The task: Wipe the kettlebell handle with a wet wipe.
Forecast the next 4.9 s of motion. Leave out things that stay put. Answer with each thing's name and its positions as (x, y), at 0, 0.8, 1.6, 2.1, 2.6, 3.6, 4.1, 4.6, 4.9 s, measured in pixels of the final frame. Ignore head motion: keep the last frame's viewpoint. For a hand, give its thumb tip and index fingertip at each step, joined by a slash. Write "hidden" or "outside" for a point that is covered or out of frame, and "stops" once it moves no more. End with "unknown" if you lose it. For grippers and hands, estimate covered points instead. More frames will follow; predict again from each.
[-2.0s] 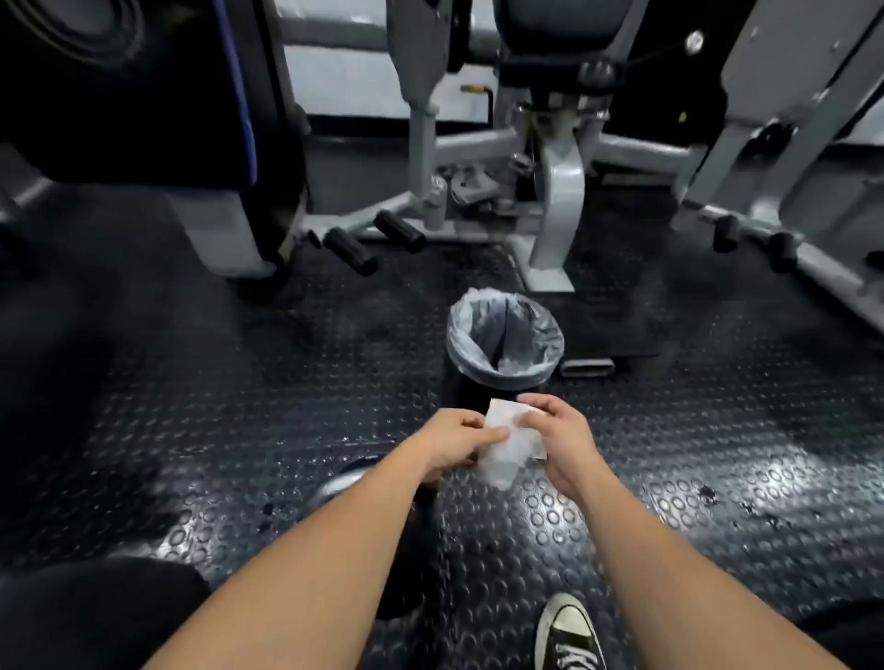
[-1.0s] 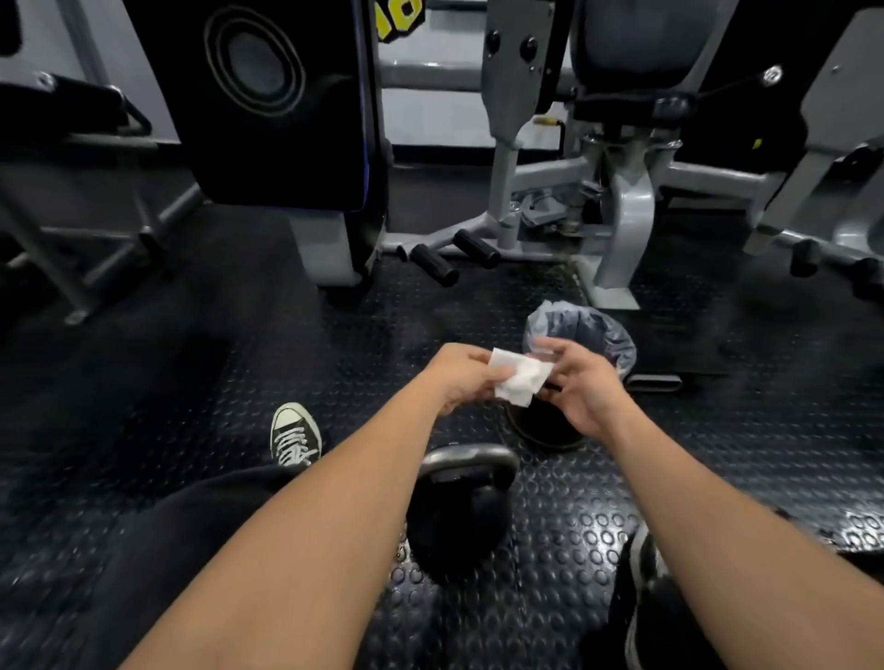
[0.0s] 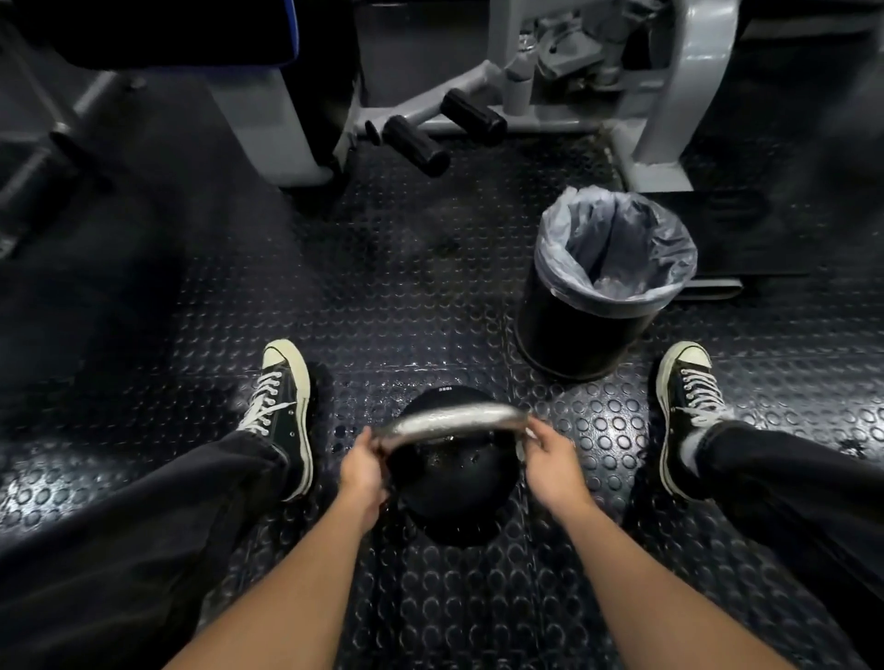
white wet wipe: (526, 437) (524, 447) (522, 433) (512, 451) (520, 440) stops
left hand: (370, 439)/(395, 431) (353, 426)/(399, 440) stops
right hand: (533, 441)/(520, 411) (532, 448)/(525, 416) (523, 455)/(537, 418) (511, 471)/(526, 434) (516, 459)/(534, 424) (510, 457)/(527, 427) (500, 450)/(496, 436) (521, 455)/(511, 435) (525, 443)/(520, 429)

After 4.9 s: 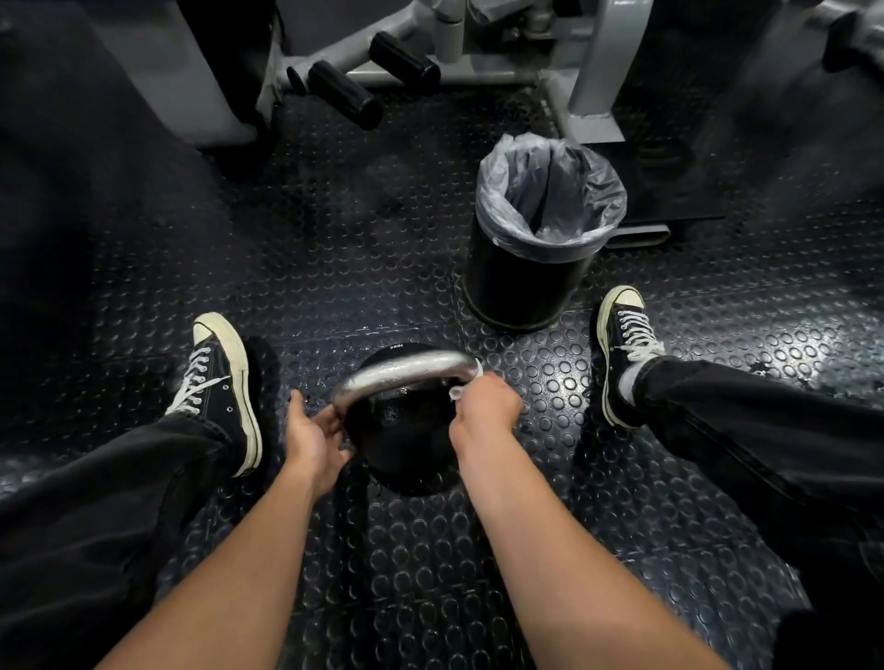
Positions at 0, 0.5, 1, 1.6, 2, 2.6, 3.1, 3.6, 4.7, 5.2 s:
right hand: (476, 388)/(469, 374) (469, 400)/(467, 371) (476, 381)/(471, 404) (462, 387)/(462, 383) (452, 396)/(458, 398) (457, 394)/(463, 385) (452, 399)/(456, 395) (477, 398)/(460, 408) (452, 392)/(450, 381) (444, 392)/(444, 378)

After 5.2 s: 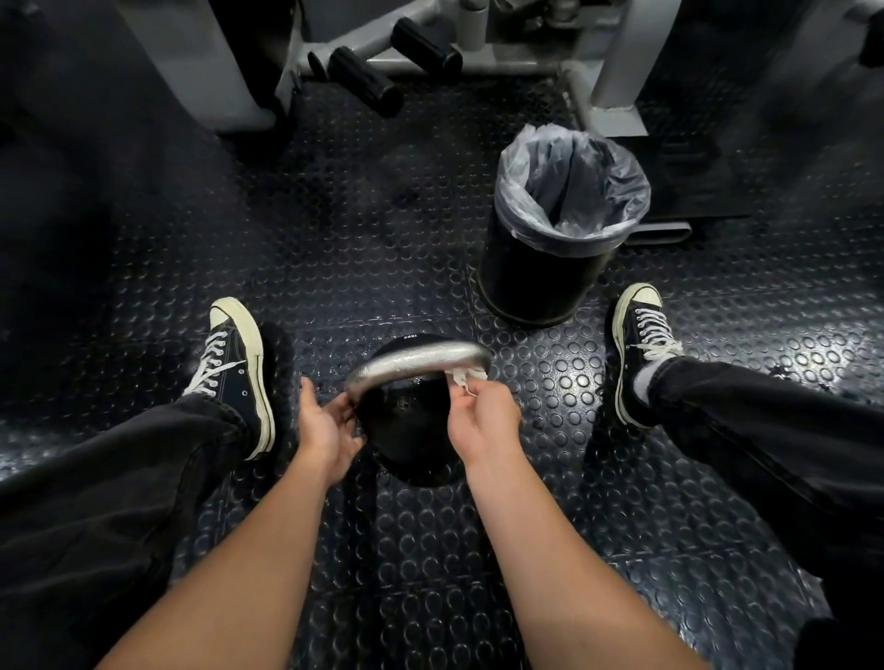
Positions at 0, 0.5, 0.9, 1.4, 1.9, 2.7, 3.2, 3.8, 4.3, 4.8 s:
white wet wipe: (468, 377) (528, 343) (476, 334) (478, 337) (481, 338) (482, 338) (491, 350) (484, 371) stops
right hand: (458, 384)/(458, 370) (546, 357)/(540, 324) (497, 326)/(461, 340) (503, 329)/(463, 346) (496, 327)/(460, 345) (503, 332)/(459, 345) (510, 352)/(471, 339) (495, 379)/(494, 339) (492, 392)/(491, 346) (494, 390)/(497, 349)

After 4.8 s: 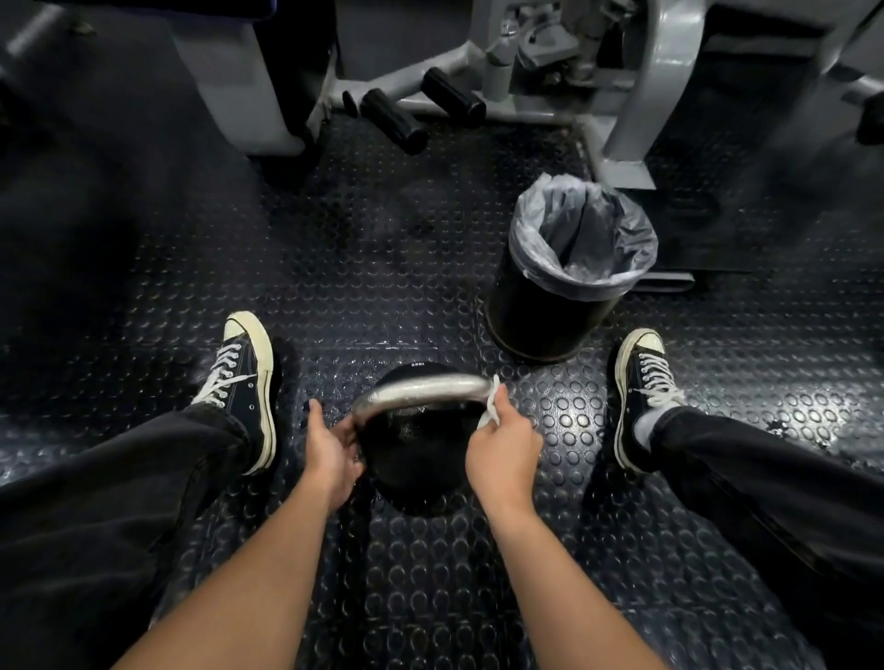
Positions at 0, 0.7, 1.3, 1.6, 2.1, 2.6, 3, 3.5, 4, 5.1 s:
white wet wipe: (490, 403) (492, 409) (485, 406) (484, 407) (485, 403) (487, 408) (473, 414) stops
right hand: (498, 424)/(503, 383) (497, 431)/(502, 391) (491, 428)/(501, 384) (485, 432)/(495, 383) (492, 425)/(505, 383) (492, 433)/(507, 388) (477, 431)/(489, 404) (471, 425)/(479, 426) (470, 414)/(481, 415) (485, 433)/(496, 423)

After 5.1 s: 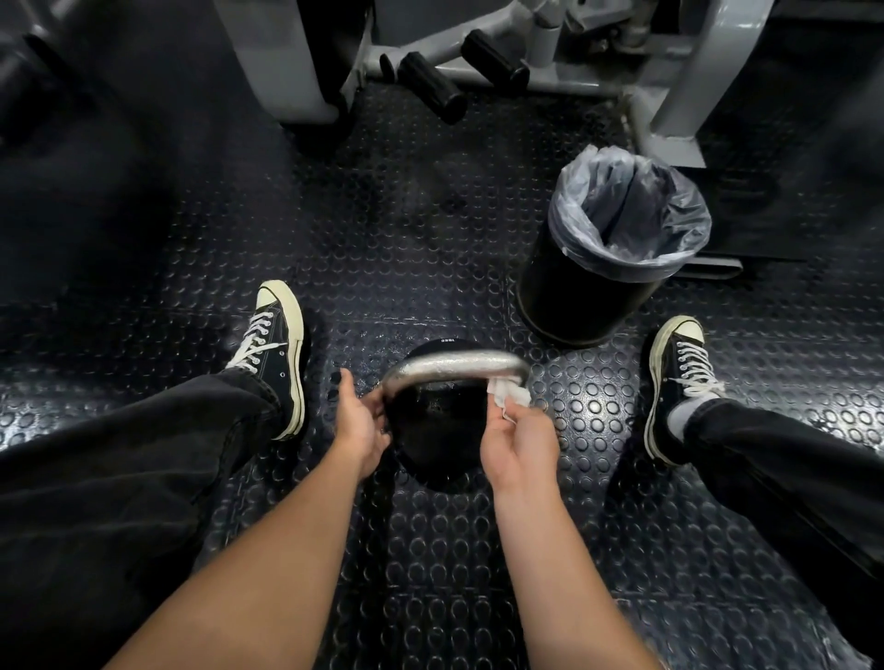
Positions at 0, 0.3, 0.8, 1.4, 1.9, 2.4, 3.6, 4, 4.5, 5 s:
white wet wipe: (508, 394) (510, 391) (512, 391) (506, 385) (507, 390) (503, 387) (510, 341) (512, 344) (509, 340) (517, 345)
right hand: (515, 413)/(527, 403) (519, 390)/(501, 387) (504, 395)/(510, 400) (496, 390)/(497, 382) (495, 393)/(496, 397) (503, 394)/(501, 391) (516, 332)/(493, 352) (520, 334)/(497, 353) (519, 336)/(497, 352) (527, 342)/(503, 356)

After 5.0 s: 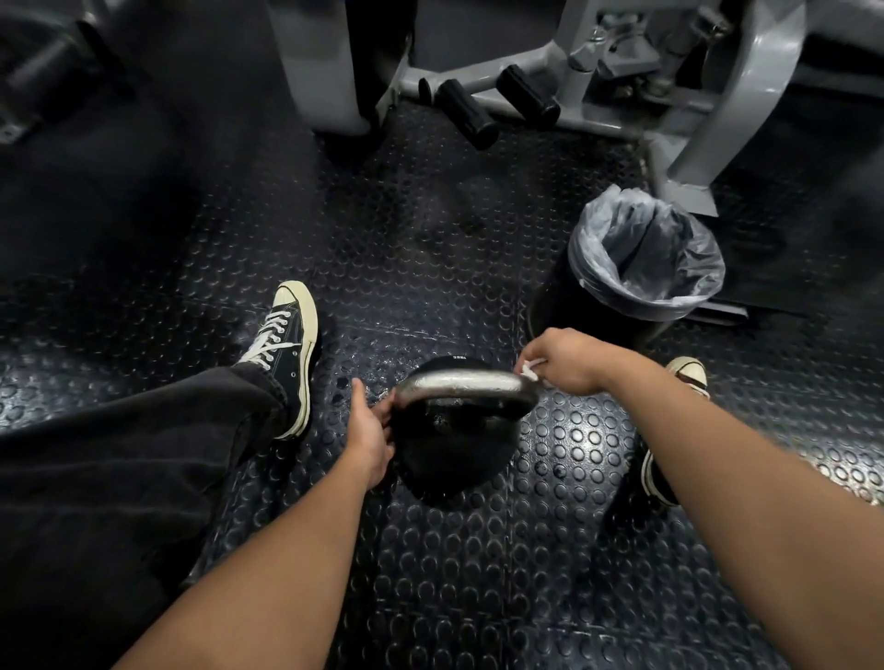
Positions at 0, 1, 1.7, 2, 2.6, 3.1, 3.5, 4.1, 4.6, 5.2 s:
white wet wipe: (530, 369) (530, 383) (535, 384) (538, 385) (527, 392) (526, 398) (529, 400) (529, 382) (518, 405) (515, 409)
right hand: (541, 367)/(516, 379) (561, 384)/(517, 371) (563, 393)/(529, 367) (562, 394)/(532, 368) (549, 410)/(530, 373) (544, 419)/(536, 387) (545, 419)/(538, 392) (542, 398)/(534, 376) (527, 421)/(520, 405) (513, 419)/(516, 416)

